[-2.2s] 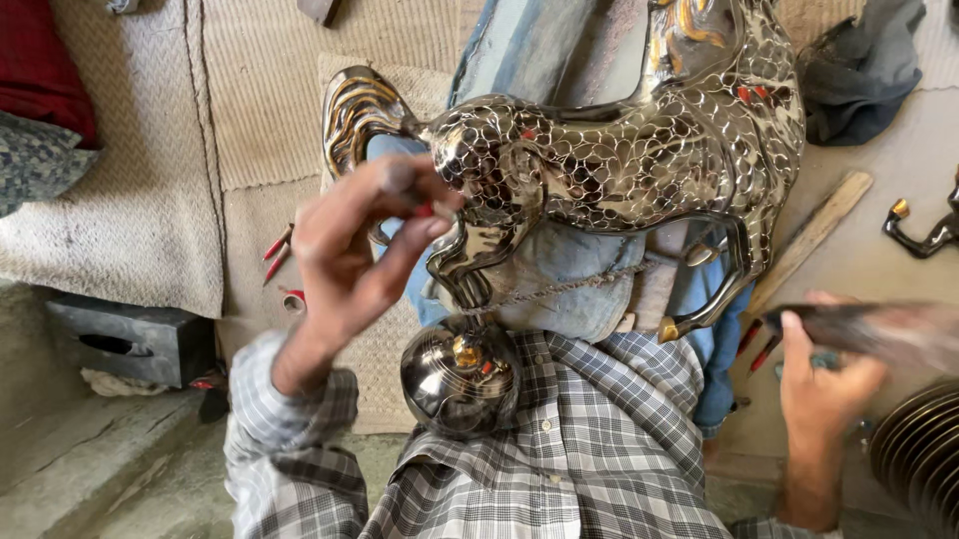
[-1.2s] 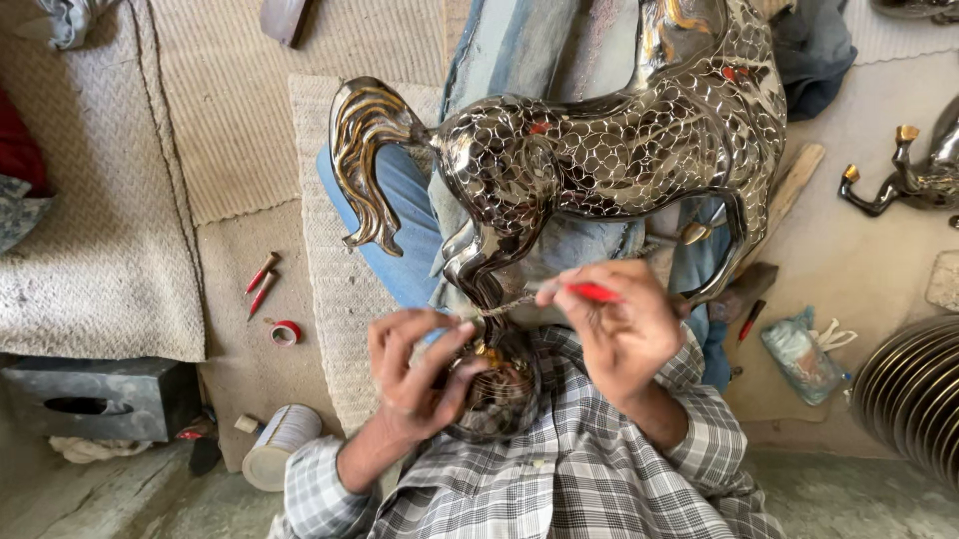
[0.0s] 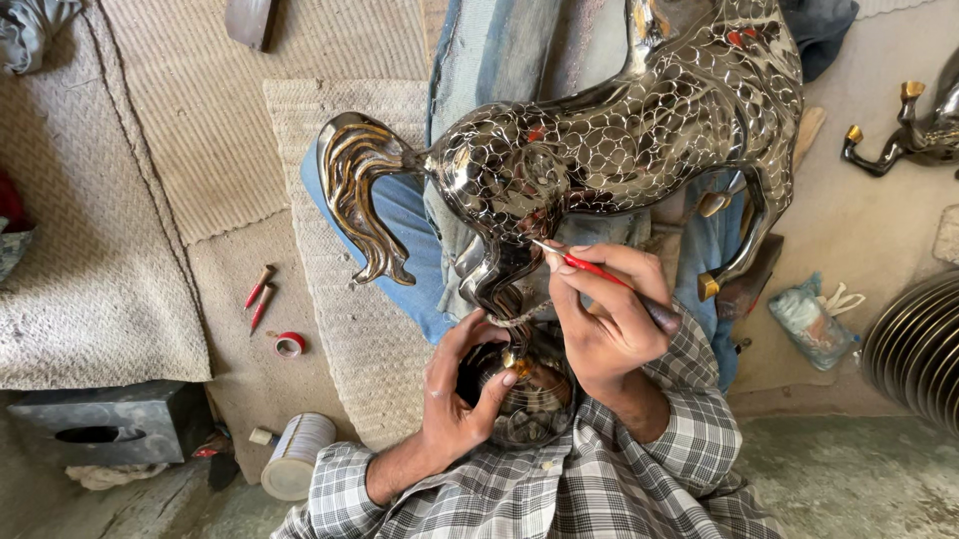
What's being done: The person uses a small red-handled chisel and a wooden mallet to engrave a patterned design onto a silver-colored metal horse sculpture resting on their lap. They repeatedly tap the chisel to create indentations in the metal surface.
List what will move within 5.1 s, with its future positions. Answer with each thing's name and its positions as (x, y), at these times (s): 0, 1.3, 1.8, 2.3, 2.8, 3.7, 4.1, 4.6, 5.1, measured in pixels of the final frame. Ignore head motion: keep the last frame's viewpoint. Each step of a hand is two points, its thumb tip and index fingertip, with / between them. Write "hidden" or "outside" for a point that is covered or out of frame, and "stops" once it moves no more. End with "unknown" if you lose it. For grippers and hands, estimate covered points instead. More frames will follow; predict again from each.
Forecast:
small red-handled chisel: (602, 275) (581, 309) (583, 308) (574, 311) (564, 316) (558, 314) (556, 313) (554, 310) (555, 318)
right hand: (555, 259)/(568, 262) (528, 283)/(538, 289) (529, 281)/(538, 287) (524, 285)/(534, 293) (514, 291)/(523, 299) (506, 298)/(519, 306) (503, 308)/(514, 308) stops

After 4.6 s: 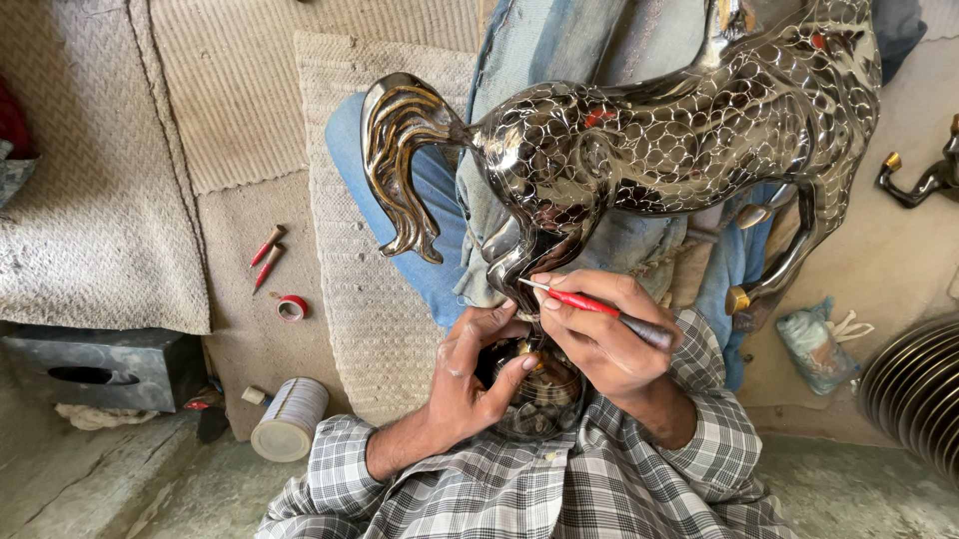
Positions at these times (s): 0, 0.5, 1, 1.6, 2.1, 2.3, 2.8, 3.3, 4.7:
small red-handled chisel: (593, 307) (593, 315) (593, 317) (590, 317) (590, 314) (591, 310) (537, 338) (532, 203) (610, 197)
dark wooden mallet: (761, 305) (761, 305) (761, 305) (761, 305) (761, 305) (761, 305) (761, 305) (761, 305) outside
left hand: (532, 359)/(510, 304) (533, 359)/(511, 304) (533, 359)/(511, 304) (531, 359)/(509, 304) (531, 359)/(506, 305) (528, 359)/(505, 304) (552, 374)/(547, 336) (549, 217)/(503, 178) (609, 206)/(625, 153)
right hand: (537, 301)/(552, 300) (537, 297)/(551, 300) (540, 294)/(553, 300) (537, 298)/(547, 302) (534, 305)/(543, 303) (533, 309)/(545, 308) (543, 376)/(548, 380) (796, 295)/(793, 249) (844, 247)/(851, 235)

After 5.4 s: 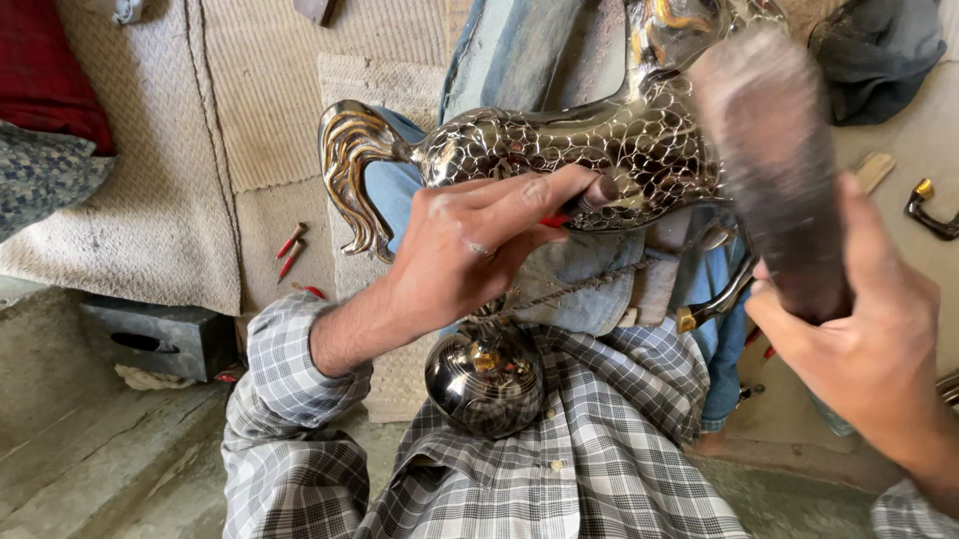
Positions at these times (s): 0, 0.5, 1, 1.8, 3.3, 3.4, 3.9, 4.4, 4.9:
small red-handled chisel: (563, 216) (582, 235) (590, 259) (513, 226) (533, 208) (533, 206) (515, 206) (485, 218) (473, 222)
dark wooden mallet: (779, 180) (725, 267) (872, 345) (833, 300) (773, 240) (801, 216) (697, 164) (650, 164) (630, 165)
left hand: (551, 230)/(585, 177) (569, 255)/(631, 202) (529, 249)/(639, 231) (514, 234)/(532, 201) (530, 230)/(542, 158) (528, 226)/(541, 160) (526, 221)/(525, 156) (495, 224)/(468, 165) (491, 228)/(454, 184)
right hand: (764, 298)/(803, 201) (735, 328)/(773, 272) (749, 347)/(862, 326) (754, 343)/(870, 324) (748, 299)/(845, 255) (770, 291)/(884, 239) (782, 235)/(773, 159) (765, 220)/(698, 144) (765, 218)/(721, 134)

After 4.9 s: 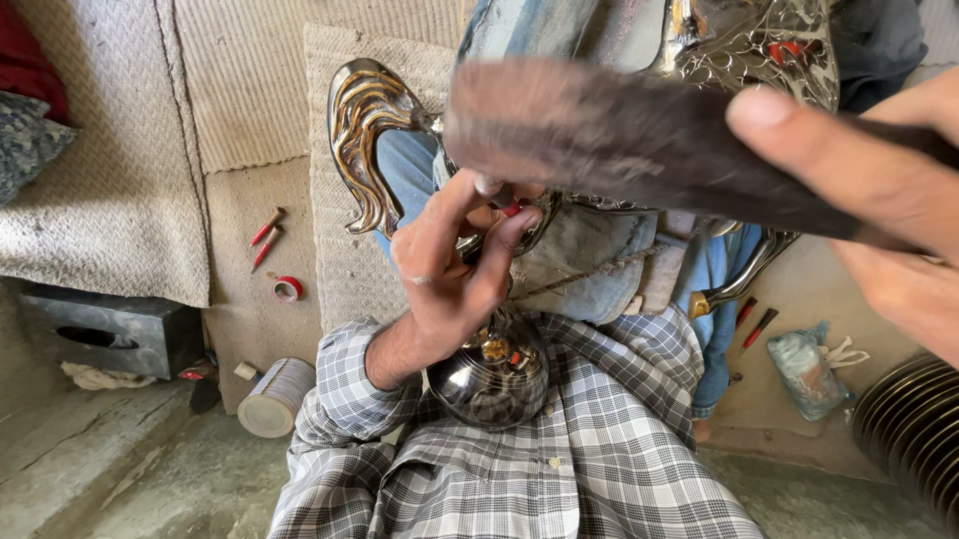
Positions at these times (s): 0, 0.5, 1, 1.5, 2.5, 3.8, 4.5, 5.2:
small red-handled chisel: (506, 205) (521, 211) (537, 217) (554, 223) (618, 260) (589, 227) (541, 223) (524, 222)
dark wooden mallet: (682, 150) (672, 184) (678, 188) (728, 203) (748, 309) (886, 338) (774, 168) (706, 164)
left hand: (521, 212)/(492, 164) (511, 225)/(482, 198) (526, 217)/(500, 186) (554, 230)/(566, 185) (571, 238)/(662, 235) (567, 231)/(613, 188) (550, 228)/(555, 192) (535, 225)/(515, 176)
right hand: (808, 209)/(781, 121) (811, 298)/(726, 256) (806, 236)/(738, 181) (819, 288)/(815, 193) (717, 345)/(795, 322) (827, 326)/(861, 324) (818, 263)/(820, 191) (837, 256)/(807, 183)

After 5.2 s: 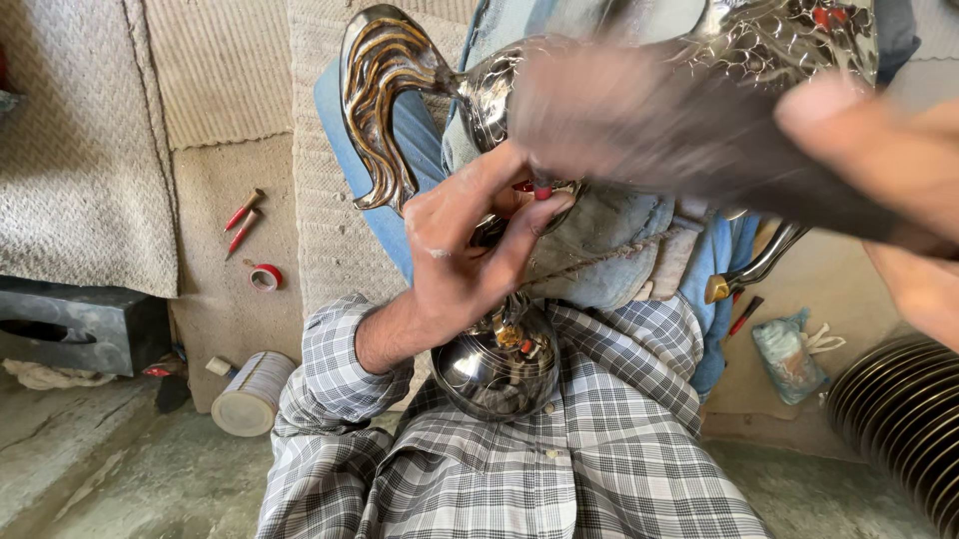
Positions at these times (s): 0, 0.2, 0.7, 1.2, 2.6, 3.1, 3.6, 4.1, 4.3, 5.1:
small red-handled chisel: (541, 187) (564, 200) (605, 215) (627, 252) (535, 177) (554, 180) (574, 192) (563, 192) (541, 188) (556, 200)
dark wooden mallet: (712, 138) (801, 120) (773, 220) (868, 372) (573, 499) (665, 469) (918, 226) (752, 157) (741, 110) (654, 166)
left hand: (550, 192)/(535, 136) (569, 199)/(583, 166) (585, 208)/(643, 170) (556, 231)/(675, 232) (545, 207)/(558, 143) (563, 203)/(587, 126) (575, 218)/(609, 141) (558, 203)/(583, 145) (543, 196)/(551, 135) (516, 216)/(500, 199)
right hand: (840, 229)/(815, 155) (840, 239)/(835, 151) (816, 304)/(893, 219) (734, 326)/(789, 310) (689, 457)/(717, 389) (743, 480)/(816, 378) (803, 290)/(931, 229) (836, 231)/(856, 161) (839, 216)/(834, 146) (818, 207)/(728, 142)

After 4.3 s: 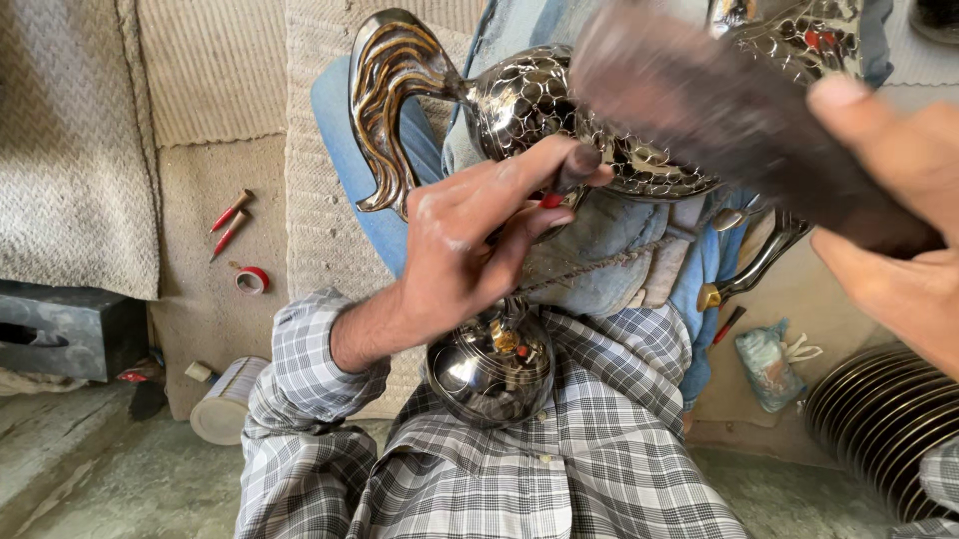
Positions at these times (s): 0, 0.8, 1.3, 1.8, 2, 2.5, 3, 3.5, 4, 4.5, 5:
small red-handled chisel: (557, 192) (572, 204) (581, 212) (612, 234) (593, 206) (589, 214) (548, 199) (530, 211) (571, 215) (573, 224) (560, 215)
dark wooden mallet: (742, 127) (663, 176) (738, 203) (756, 256) (784, 250) (824, 213) (798, 112) (689, 168) (763, 188) (748, 227) (719, 209)
left hand: (557, 200)/(574, 140) (528, 219)/(516, 201) (570, 210)/(610, 171) (551, 227)/(663, 198) (590, 224)/(645, 165) (565, 231)/(624, 178) (546, 206)/(570, 154) (540, 217)/(530, 159) (552, 227)/(591, 175) (577, 235)/(620, 185) (557, 229)/(596, 167)
right hand: (830, 232)/(828, 166) (816, 222)/(738, 157) (816, 287)/(843, 192) (754, 309)/(822, 259) (775, 295)/(851, 250) (790, 283)/(871, 207) (818, 220)/(886, 80) (793, 237)/(755, 162) (804, 263)/(812, 164) (773, 294)/(821, 204) (795, 269)/(831, 213)

